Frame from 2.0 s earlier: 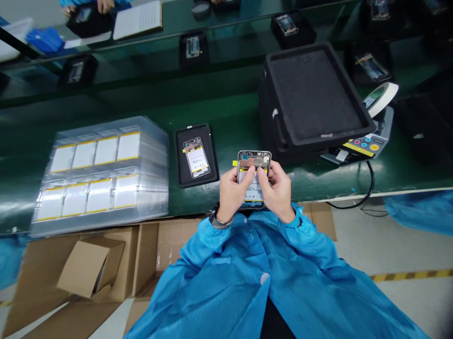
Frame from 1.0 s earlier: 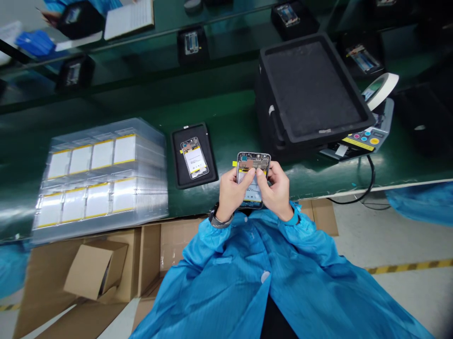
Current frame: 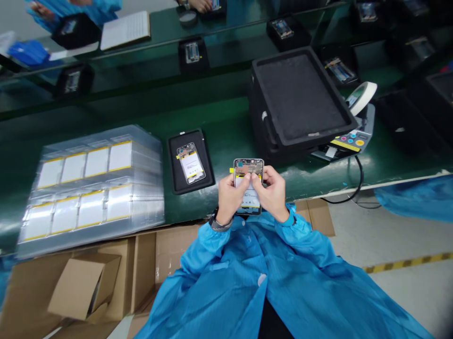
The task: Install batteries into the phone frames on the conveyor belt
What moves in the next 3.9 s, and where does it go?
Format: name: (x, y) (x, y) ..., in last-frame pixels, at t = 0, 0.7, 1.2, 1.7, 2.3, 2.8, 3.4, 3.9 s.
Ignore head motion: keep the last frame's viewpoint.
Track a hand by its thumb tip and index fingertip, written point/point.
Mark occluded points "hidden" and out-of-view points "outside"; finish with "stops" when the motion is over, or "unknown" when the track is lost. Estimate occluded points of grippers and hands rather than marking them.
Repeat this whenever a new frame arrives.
phone frame with battery: (248, 186) (242, 183) (237, 170) (239, 168) (240, 166) (239, 165) (242, 164) (290, 91)
black foam tray: (302, 97) (302, 97) (302, 97) (302, 97) (302, 97) (302, 97) (302, 97) (288, 95)
left hand: (250, 174)/(246, 183) (249, 177)/(247, 174) (240, 171)/(237, 161) (242, 169)/(239, 162) (242, 168)/(239, 160) (242, 168)/(239, 160) (243, 169)/(241, 157) (276, 110)/(260, 113)
right hand: (248, 175)/(250, 176) (328, 150)/(326, 157) (289, 178)/(289, 181) (253, 184)/(256, 190) (255, 181)/(259, 186) (253, 183)/(259, 183) (248, 179)/(255, 183) (297, 82)/(317, 100)

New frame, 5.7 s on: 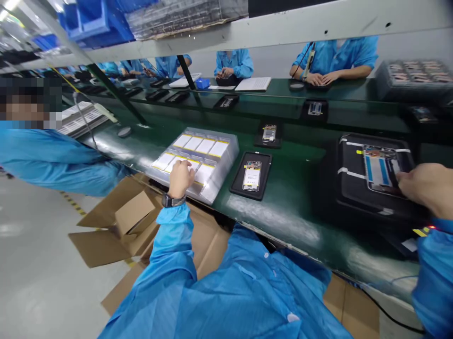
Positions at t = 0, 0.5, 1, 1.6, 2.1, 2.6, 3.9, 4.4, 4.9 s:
phone frame: (384, 170) (400, 174) (341, 188) (324, 205) (316, 213) (312, 214) (314, 218) (316, 221) (314, 224)
white battery with yellow edges: (190, 169) (190, 168) (328, 195) (323, 206) (313, 217) (309, 219) (311, 224) (314, 227) (313, 230)
left hand: (192, 171)/(192, 167) (187, 160)/(186, 166) (337, 190)/(326, 171) (317, 195)/(310, 184) (328, 210)/(318, 204) (326, 206)/(317, 203) (326, 210)/(318, 209) (329, 212)/(320, 211) (326, 211)/(317, 213)
right hand: (379, 163)/(413, 181) (413, 167)/(417, 176) (354, 201)/(351, 195) (338, 218)/(337, 210) (328, 207)/(325, 202) (325, 207)/(321, 204) (328, 211)/(324, 207) (328, 213)/(326, 210) (329, 216)/(324, 218)

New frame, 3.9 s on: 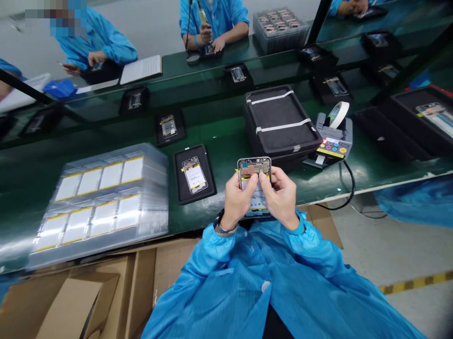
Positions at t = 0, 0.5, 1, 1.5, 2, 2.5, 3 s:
phone frame: (255, 186) (258, 188) (257, 191) (246, 183) (236, 176) (240, 172) (242, 172)
white battery with yellow edges: (256, 193) (259, 194) (260, 196) (249, 187) (239, 178) (240, 175) (242, 175)
right hand: (261, 175)/(258, 171) (262, 176)/(261, 173) (264, 178)/(264, 180) (323, 160)/(322, 164) (295, 176)/(296, 178) (252, 186)/(258, 191) (246, 191)/(254, 186)

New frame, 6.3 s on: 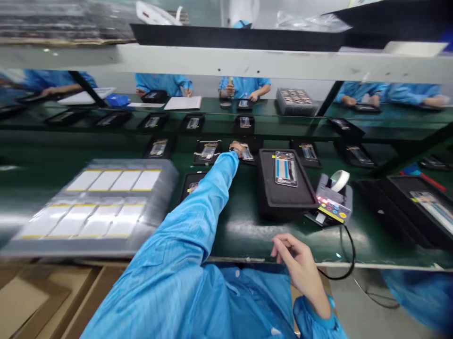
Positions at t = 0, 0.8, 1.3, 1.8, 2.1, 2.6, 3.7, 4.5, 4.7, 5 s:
phone frame: (245, 152) (224, 221) (228, 216) (228, 214) (221, 216) (230, 220) (238, 225) (239, 229) (236, 228) (232, 221)
white battery with yellow edges: (71, 221) (71, 221) (74, 221) (67, 219) (182, 220) (229, 225) (237, 231) (237, 235) (238, 231) (234, 223)
left hand: (250, 147)/(248, 152) (171, 214)/(170, 208) (74, 223)/(63, 224) (72, 209)/(63, 214) (168, 216)/(171, 217) (223, 218)/(222, 217) (242, 215)/(235, 227) (242, 219)/(239, 228) (239, 227)/(238, 225) (236, 220)/(235, 217)
right hand: (274, 238)/(271, 246) (223, 220)/(223, 216) (229, 215)/(229, 212) (231, 216)/(231, 211) (224, 218)/(223, 213) (237, 220)/(234, 215) (238, 218)/(245, 226) (243, 216)/(244, 218) (266, 219)/(265, 224) (330, 219)/(328, 227)

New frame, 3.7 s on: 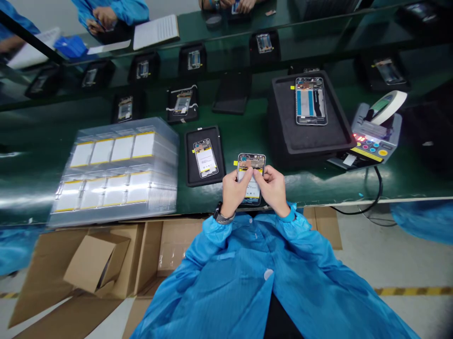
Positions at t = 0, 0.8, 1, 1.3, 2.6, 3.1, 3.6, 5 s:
phone frame: (251, 179) (253, 183) (252, 182) (247, 175) (252, 171) (252, 172) (247, 159) (190, 97)
white battery with yellow edges: (251, 185) (252, 189) (253, 185) (249, 178) (254, 173) (254, 175) (248, 161) (189, 99)
left hand: (254, 168)/(248, 181) (255, 172)/(252, 182) (252, 181)/(250, 179) (248, 174)/(246, 171) (256, 169)/(253, 164) (255, 172)/(253, 167) (251, 160)/(250, 155) (105, 148)/(87, 159)
right hand: (251, 171)/(258, 178) (255, 169)/(256, 171) (283, 168)/(280, 174) (359, 160)/(354, 169) (263, 183)/(266, 189) (258, 187)/(267, 179) (250, 172)/(253, 172) unknown

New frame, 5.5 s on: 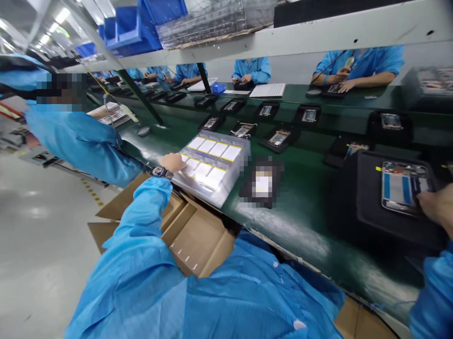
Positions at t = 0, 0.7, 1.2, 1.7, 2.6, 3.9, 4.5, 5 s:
phone frame: hidden (384, 191) (341, 217) (332, 221) (326, 225) (323, 229) (307, 222) (306, 220)
white battery with yellow edges: (180, 164) (307, 187) (334, 217) (325, 225) (321, 231) (316, 234) (303, 224) (304, 222)
left hand: (187, 166)/(179, 163) (301, 181)/(294, 173) (333, 214)/(323, 204) (333, 220)/(317, 209) (334, 217)/(324, 216) (331, 219)/(324, 218) (316, 208)/(308, 211) (315, 208)/(307, 207)

